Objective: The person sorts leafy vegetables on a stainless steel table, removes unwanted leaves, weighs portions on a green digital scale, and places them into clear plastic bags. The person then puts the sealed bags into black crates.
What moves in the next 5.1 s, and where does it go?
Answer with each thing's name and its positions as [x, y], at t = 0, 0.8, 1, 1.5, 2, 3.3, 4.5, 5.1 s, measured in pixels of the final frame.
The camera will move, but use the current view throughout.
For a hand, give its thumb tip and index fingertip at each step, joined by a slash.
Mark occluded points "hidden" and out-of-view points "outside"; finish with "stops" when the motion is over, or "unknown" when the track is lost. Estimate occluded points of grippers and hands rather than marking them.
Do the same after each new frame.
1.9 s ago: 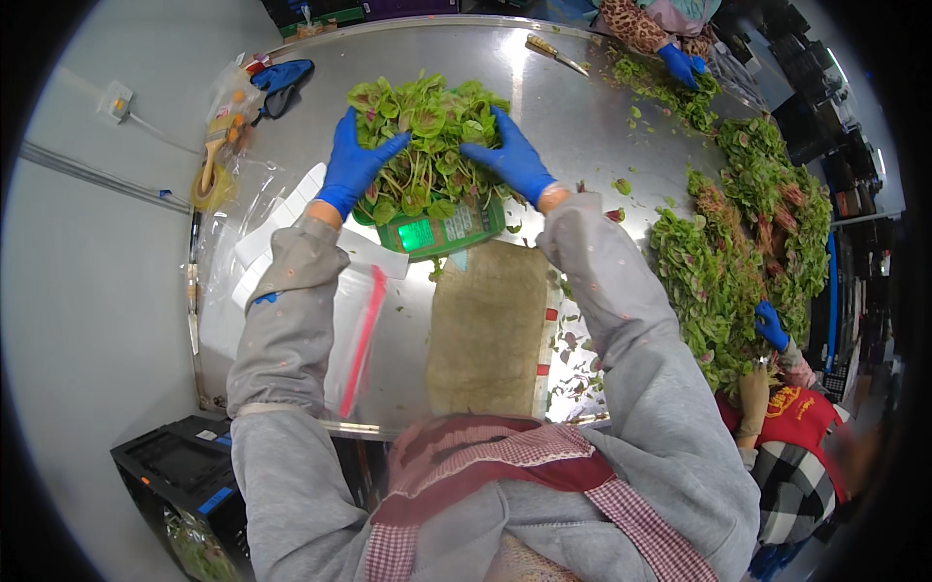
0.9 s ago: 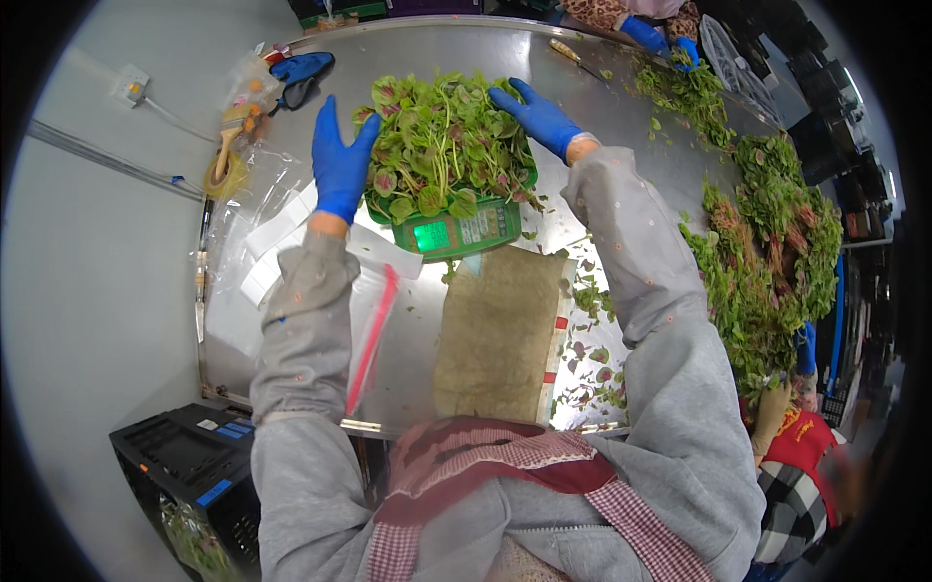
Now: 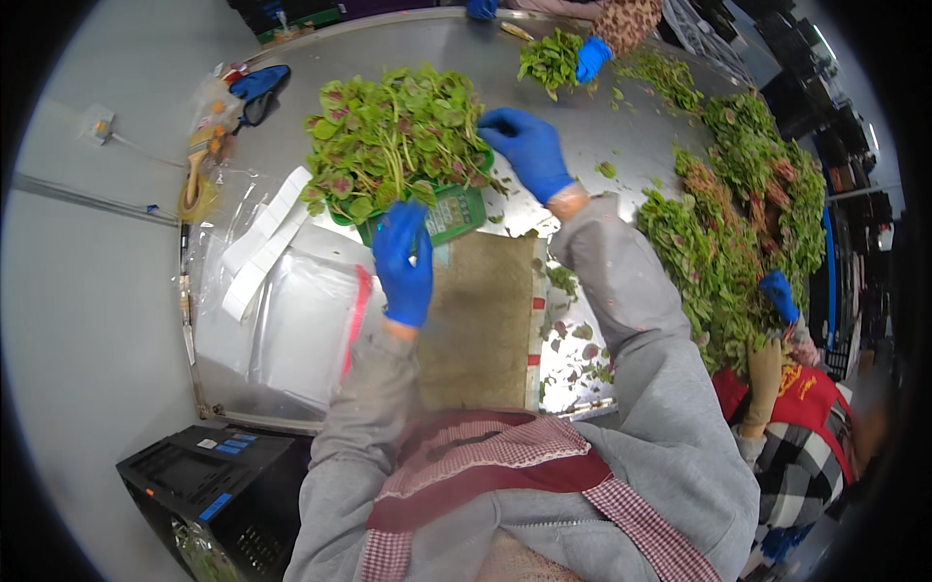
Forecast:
large portion of leafy greens: [396, 140] [396, 137] [403, 139] [403, 139] [403, 139] [403, 139] [377, 144] [398, 134]
small heap of leafy greens: [553, 61] [553, 61] [553, 61] [553, 61] [553, 61] [531, 120] [390, 109] hidden
leafy sprig with purple leaf: hidden hidden hidden [575, 188] [557, 121] hidden hidden hidden
left hand: [428, 236]/[426, 214] [385, 145]/[374, 122] [383, 151]/[349, 118] [484, 315]/[485, 286] [486, 314]/[484, 287] [489, 320]/[488, 291] [496, 305]/[492, 278] unknown
right hand: [484, 134]/[485, 122] [416, 106]/[416, 103] [576, 159]/[564, 160] [545, 220]/[546, 212] [609, 138]/[604, 123] [535, 125]/[550, 99] [385, 139]/[432, 53] [409, 105]/[464, 59]

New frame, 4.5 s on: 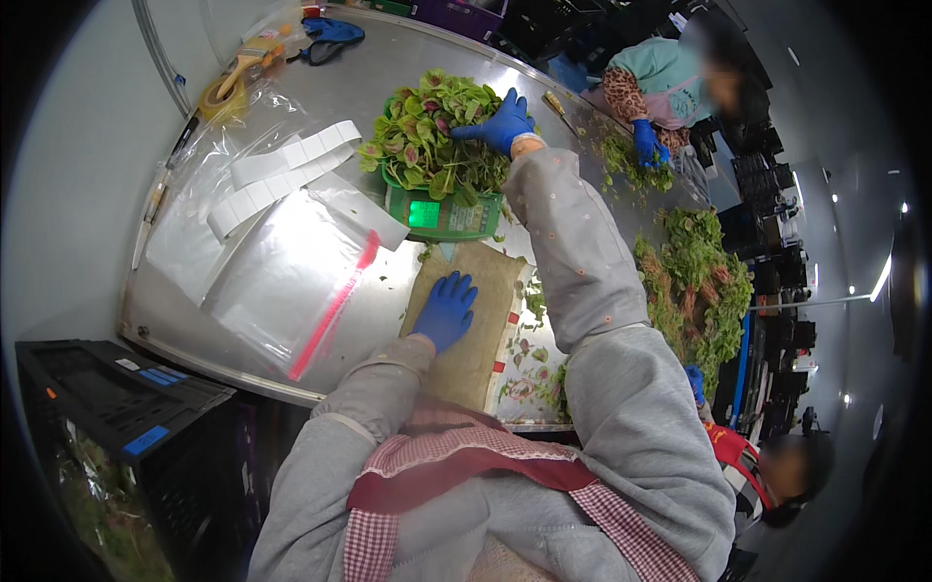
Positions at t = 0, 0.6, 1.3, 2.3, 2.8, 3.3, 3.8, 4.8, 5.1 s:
large portion of leafy greens: [434, 135] [457, 140] stops
loose pile of trimmed greens: hidden hidden [608, 390] [583, 365] [584, 347] stops
small bunch of leafy stems: hidden hidden hidden hidden hidden hidden [612, 361] [517, 303] [483, 271]
right hand: [453, 134]/[514, 90] [504, 119]/[543, 108] [541, 323]/[533, 321] [583, 373]/[580, 384] [592, 388]/[598, 384] [599, 374]/[602, 373] [615, 367]/[607, 368] [532, 338]/[518, 345] [557, 323]/[545, 327]

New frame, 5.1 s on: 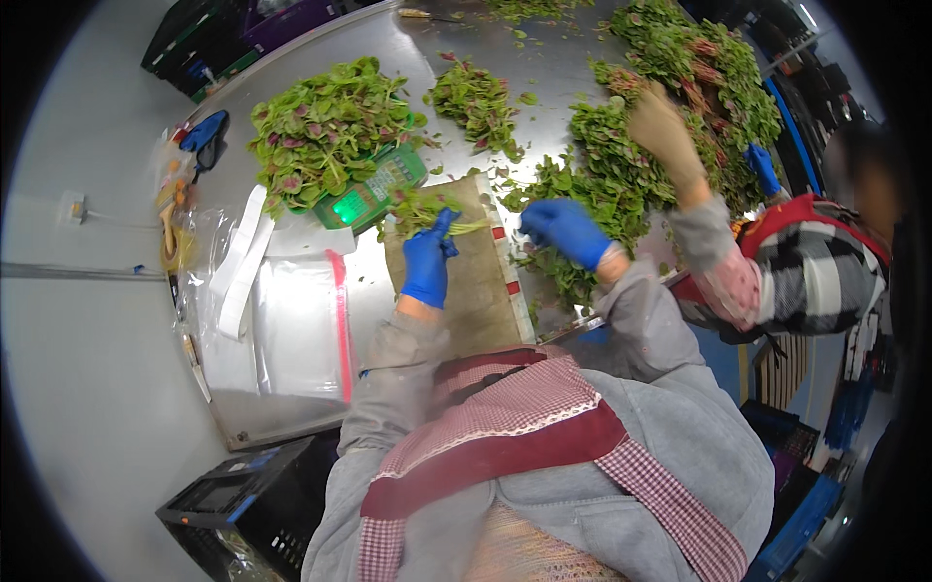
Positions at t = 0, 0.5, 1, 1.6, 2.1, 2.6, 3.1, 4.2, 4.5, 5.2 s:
large portion of leafy greens: [329, 131] [329, 131] [329, 131] [329, 131] [321, 133] [321, 133] [324, 138] [308, 134] [351, 129] [462, 267]
small bunch of leafy stems: [427, 217] [412, 217] [263, 120] hidden hidden hidden hidden hidden hidden hidden
left hand: [447, 215]/[456, 217] [436, 218]/[442, 216] [293, 127]/[298, 145] [270, 179]/[260, 190] [299, 135]/[268, 143] [294, 147]/[280, 147] [266, 183]/[255, 215] [296, 138]/[290, 129] [342, 150]/[332, 128] [448, 265]/[459, 237]
right hand: [528, 216]/[523, 226] [460, 231]/[466, 218] [384, 198]/[384, 183] [415, 140]/[446, 110] [340, 94]/[376, 78] [334, 107]/[354, 80] [363, 75]/[410, 62] [310, 120]/[307, 118] [368, 145]/[363, 138] [447, 299]/[467, 275]

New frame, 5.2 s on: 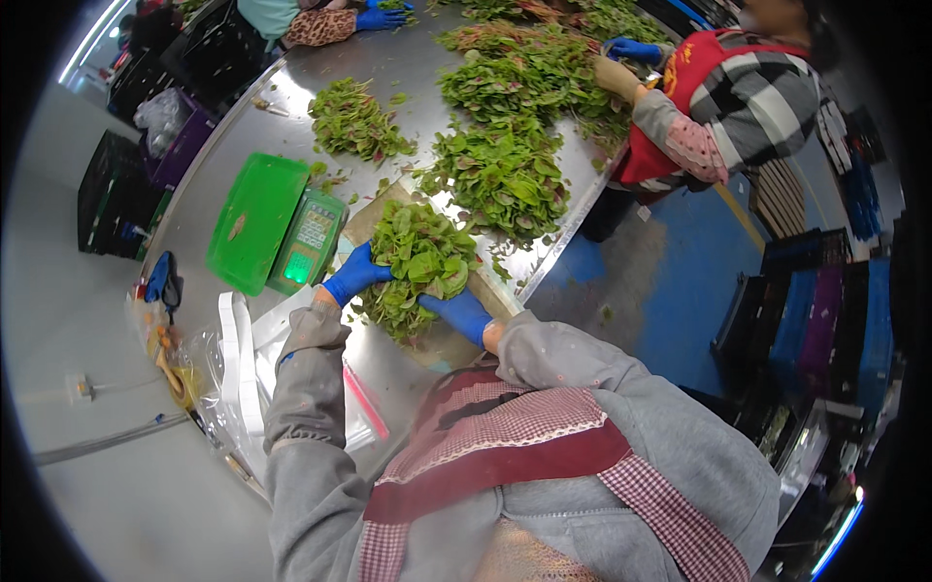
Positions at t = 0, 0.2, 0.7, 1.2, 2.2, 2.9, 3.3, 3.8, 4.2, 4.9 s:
large portion of leafy greens: [417, 266] [422, 268] [417, 271] [421, 283] [418, 283] [425, 279] [427, 276] [411, 256] [408, 255] [391, 298]
tan and teal wrapping sheet: [437, 291] [437, 291] [437, 291] [437, 291] [437, 291] [432, 287] [440, 292] [443, 319] [441, 301] [455, 296]
handful of leafy stems: hidden hidden hidden [525, 155] [340, 182] hidden hidden hidden hidden hidden
left hand: [401, 270]/[401, 243] [409, 270]/[411, 246] [389, 274]/[369, 233] [395, 276]/[375, 247] [349, 205]/[353, 194] [426, 309]/[399, 229] [425, 299]/[405, 230] [431, 277]/[436, 254] [401, 288]/[407, 256] [455, 304]/[448, 272]
right hand: [418, 300]/[426, 271] [417, 303]/[421, 277] [517, 182]/[519, 192] [530, 164]/[531, 152] [402, 242]/[394, 235] [493, 343]/[482, 327] [495, 347]/[488, 336] [441, 288]/[430, 283] [433, 270]/[437, 263] [404, 286]/[399, 272]

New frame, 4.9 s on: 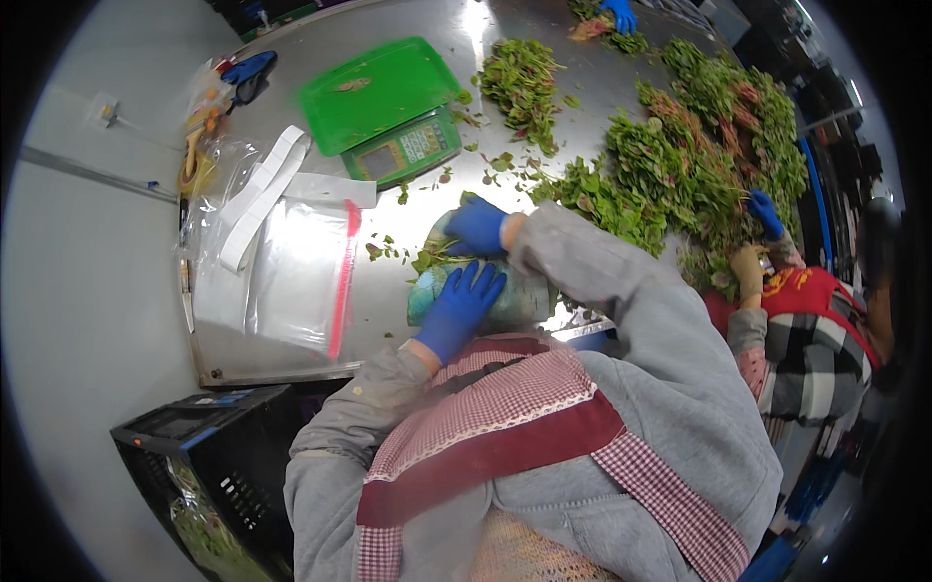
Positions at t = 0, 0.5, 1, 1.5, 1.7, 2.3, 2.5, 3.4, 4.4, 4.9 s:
large portion of leafy greens: [440, 256] [455, 256] [461, 246] hidden hidden hidden hidden [331, 256] [332, 258] [334, 284]
tan and teal wrapping sheet: [481, 291] [479, 294] hidden hidden hidden [471, 286] [455, 289] [353, 238] [357, 241] [354, 269]
clear plastic bag with pink strip: [303, 276] [303, 276] [303, 276] [303, 276] [303, 276] [303, 276] [303, 276] [279, 294] [278, 294] [269, 305]
left hand: [481, 302]/[500, 274] [482, 304]/[502, 275] [469, 279]/[476, 265] [487, 287]/[507, 270] [484, 290]/[510, 267] [476, 316]/[488, 279] [483, 314]/[489, 274] [342, 285]/[324, 279] [325, 285]/[321, 284] [287, 277]/[285, 278]
right hand: [452, 251]/[457, 235] [481, 265]/[479, 260] [470, 197]/[477, 196] [465, 221]/[470, 220] [471, 233]/[477, 233] [476, 312]/[498, 249] [474, 337]/[492, 258] [359, 258]/[358, 207] [356, 261]/[355, 212] [366, 290]/[349, 243]

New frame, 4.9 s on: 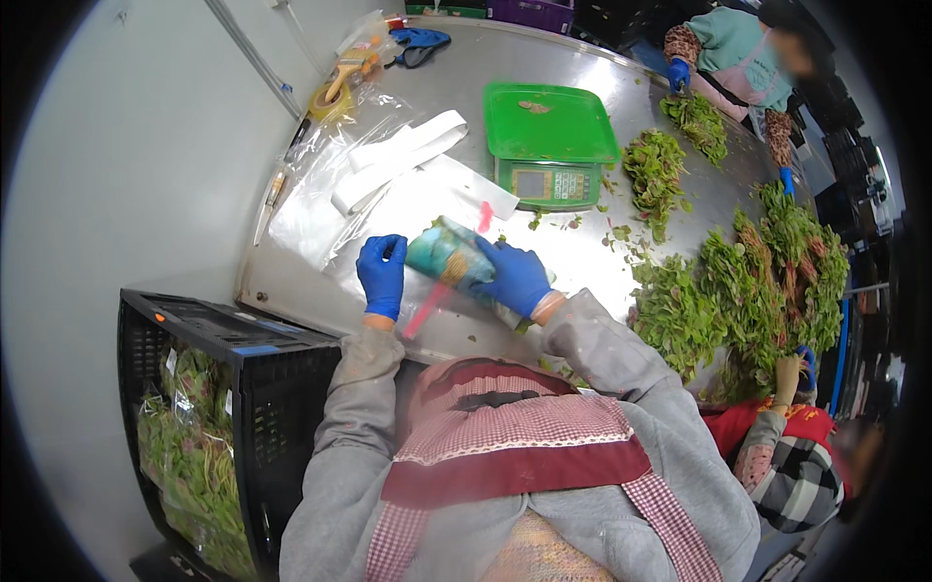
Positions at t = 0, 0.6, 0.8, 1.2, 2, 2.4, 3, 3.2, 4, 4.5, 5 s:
large portion of leafy greens: [466, 268] [438, 287] [421, 289] [586, 105] [589, 304] [599, 283] [681, 292] [631, 256] [580, 238] [583, 253] [456, 177]
tan and teal wrapping sheet: [459, 265] [430, 279] [416, 280] [576, 168] [590, 293] [596, 272] [642, 265] [626, 267] [589, 260] [728, 154] [628, 256]
clear plastic bag with pink strip: [408, 255] [402, 263] [397, 256] [627, 113] [590, 248] [588, 259] [652, 297] [639, 295] [602, 270] [606, 248] [452, 136]
left hand: [400, 241]/[397, 241] [366, 285]/[356, 282] [386, 274]/[403, 264] [535, 201]/[539, 160] [572, 329]/[569, 333] [600, 347]/[594, 349] [628, 283]/[630, 292] [592, 249]/[590, 256] [564, 244]/[567, 235] [539, 223]/[530, 183] [348, 29]/[358, 79]
right hand: [475, 287]/[477, 239] [437, 298]/[452, 260] [428, 301]/[438, 263] [565, 249]/[634, 192] [579, 320]/[609, 288] [600, 290]/[621, 247] [651, 260]/[640, 252] [661, 277]/[667, 249] [602, 244]/[605, 239] [853, 123]/[850, 113] [592, 293]/[591, 286]

